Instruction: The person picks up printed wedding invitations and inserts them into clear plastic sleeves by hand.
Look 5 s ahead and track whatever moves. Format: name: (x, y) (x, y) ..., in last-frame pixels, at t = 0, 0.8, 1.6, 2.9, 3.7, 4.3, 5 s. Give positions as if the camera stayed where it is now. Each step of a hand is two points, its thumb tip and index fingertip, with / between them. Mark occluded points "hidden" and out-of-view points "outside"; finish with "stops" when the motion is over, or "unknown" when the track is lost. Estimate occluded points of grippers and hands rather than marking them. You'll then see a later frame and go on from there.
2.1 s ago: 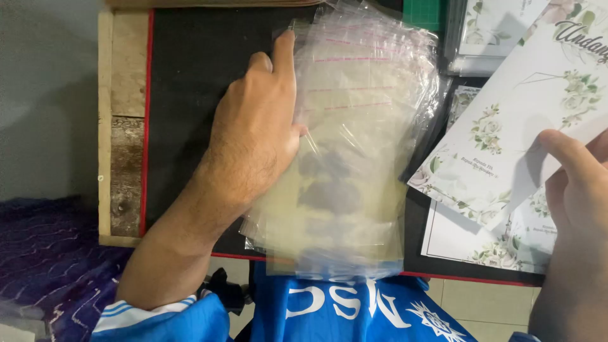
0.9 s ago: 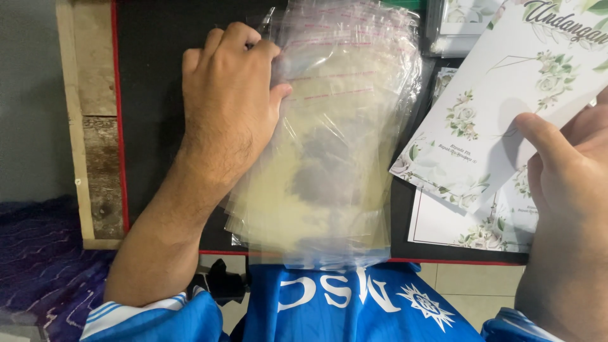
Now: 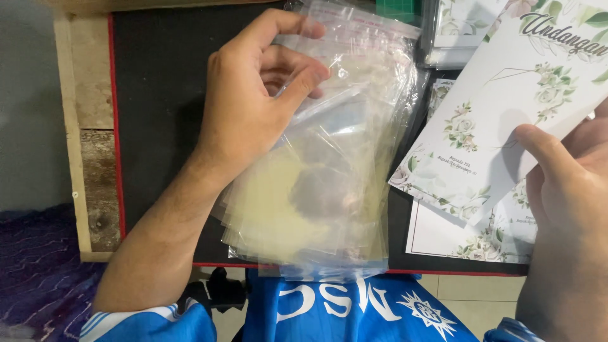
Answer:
floral invitation with white envelope: (503, 105) outside outside outside outside outside (540, 140)
clear plastic sleeve: (304, 157) (383, 153) (413, 153) (478, 153) (515, 139) (472, 130) (454, 139)
left hand: (327, 72)/(319, 42) (440, 73)/(471, 55) (487, 200)/(552, 135) (555, 188)/outside (600, 145)/outside (564, 114)/(605, 71) (573, 119)/outside
right hand: (524, 125)/(560, 68) outside outside outside outside outside outside

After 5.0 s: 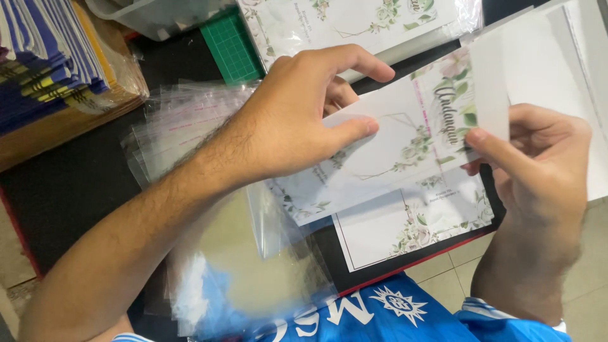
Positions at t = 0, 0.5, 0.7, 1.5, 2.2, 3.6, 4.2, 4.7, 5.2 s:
floral invitation with white envelope: (380, 143) (344, 155) (335, 151) (346, 158) (347, 161) (368, 154) (359, 159) (343, 127) (404, 64)
clear plastic sleeve: (328, 161) (334, 162) (326, 159) (347, 158) (350, 161) (373, 153) (369, 157) (353, 126) (413, 63)
left hand: (375, 130)/(389, 82) (381, 122)/(395, 79) (387, 117)/(396, 75) (393, 123)/(403, 85) (397, 130)/(408, 92) (344, 138)/(357, 103) (351, 137)/(381, 106) (339, 92)/(355, 54) (267, 16)/(263, 24)
right hand: (471, 133)/(474, 128) (430, 153)/(430, 141) (421, 155)/(417, 139) (449, 147)/(443, 124) (442, 177)/(426, 156) (454, 143)/(449, 144) (445, 149)/(437, 145) (544, 108)/(482, 59) (454, 92)/(469, 89)

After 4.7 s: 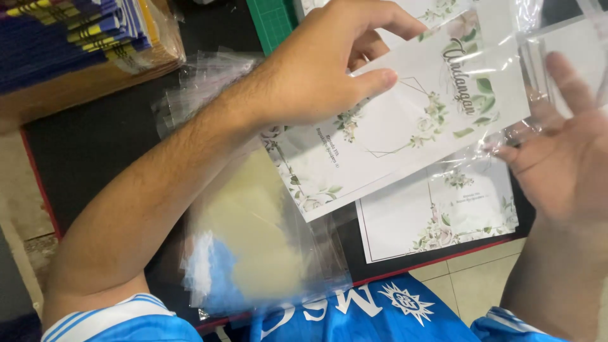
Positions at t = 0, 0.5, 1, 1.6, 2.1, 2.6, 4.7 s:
floral invitation with white envelope: (394, 114) (458, 57) (420, 3) outside stops
clear plastic sleeve: (404, 114) (468, 57) (430, 4) outside stops
left hand: (395, 77)/(423, 37) outside (311, 69)/(332, 32) (320, 64)/(326, 24) (325, 66)/(329, 30) (340, 70)/(333, 18) (336, 75)/(330, 8)
right hand: outside/(545, 60) (508, 91)/(525, 90) (486, 19)/(490, 23) (429, 29)/outside (374, 40)/outside (369, 64)/outside (388, 50)/outside

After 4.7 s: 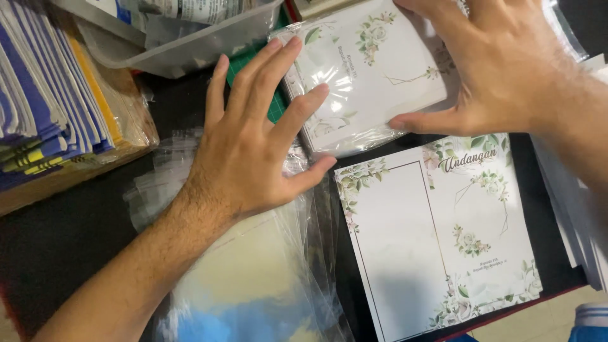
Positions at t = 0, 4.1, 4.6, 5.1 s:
left hand: (335, 156)/(323, 93) (350, 166)/(343, 127) (348, 161)/(337, 121) (346, 161)/(337, 124)
right hand: (391, 126)/outside outside unknown

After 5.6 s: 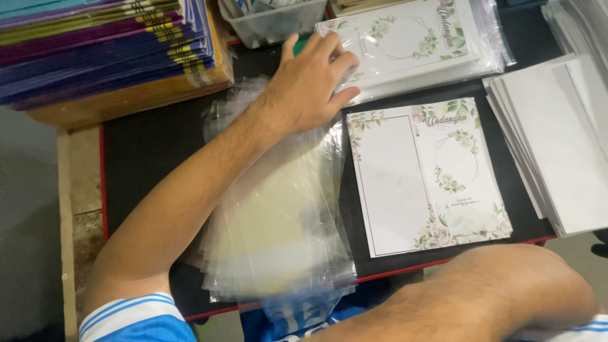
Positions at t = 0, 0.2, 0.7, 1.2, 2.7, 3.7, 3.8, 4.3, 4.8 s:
floral invitation card: (427, 176) (427, 176) (427, 176) (409, 192) (385, 148) (400, 182) (407, 190) (408, 199) (405, 192)
plain white envelope: (561, 143) (561, 143) (561, 143) (556, 157) (553, 191) (442, 104) (451, 116) (472, 133) (461, 134)
left hand: (359, 93)/(352, 67) (366, 86)/(358, 63) (457, 265)/(501, 210) (449, 255)/(484, 253) (331, 192)/(316, 176) (346, 222)/(361, 174) (347, 225)/(365, 179) (345, 218)/(361, 171) (340, 206)/(354, 163)
right hand: outside outside/(361, 338) (574, 221)/(607, 192) (579, 244)/(596, 199) (583, 224)/(556, 250) (441, 191)/(431, 159) (454, 178)/(446, 144) (497, 170)/(483, 135) (484, 174)/(453, 133)

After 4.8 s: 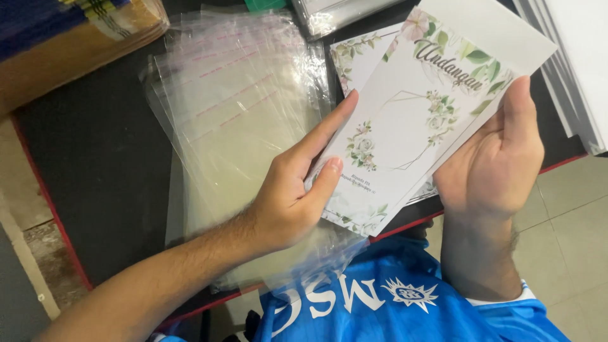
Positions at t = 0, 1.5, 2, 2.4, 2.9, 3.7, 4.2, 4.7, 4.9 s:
floral invitation card: (413, 123) (427, 123) (434, 80) (415, 89) stops
plain white envelope: (485, 33) outside outside outside outside outside outside outside outside
clear plastic sleeve: hidden hidden hidden (220, 161) (220, 161) (176, 188) (178, 164) (196, 157) (202, 152)
left hand: (340, 159)/(350, 98) (370, 237)/(364, 115) (333, 178)/(288, 86) (211, 125)/(130, 75) (195, 148)/(138, 72) (175, 133)/(114, 57) (184, 89)/(173, 64) (214, 92)/(196, 40) (223, 93)/(195, 34)
right hand: (524, 82)/(476, 31) (462, 100)/(478, 44) (439, 106)/(472, 42) (424, 106)/(450, 53) (425, 107)/(446, 56) (423, 108)/(452, 47) (426, 109)/(453, 54) (426, 109)/(453, 47) (426, 107)/(454, 45)

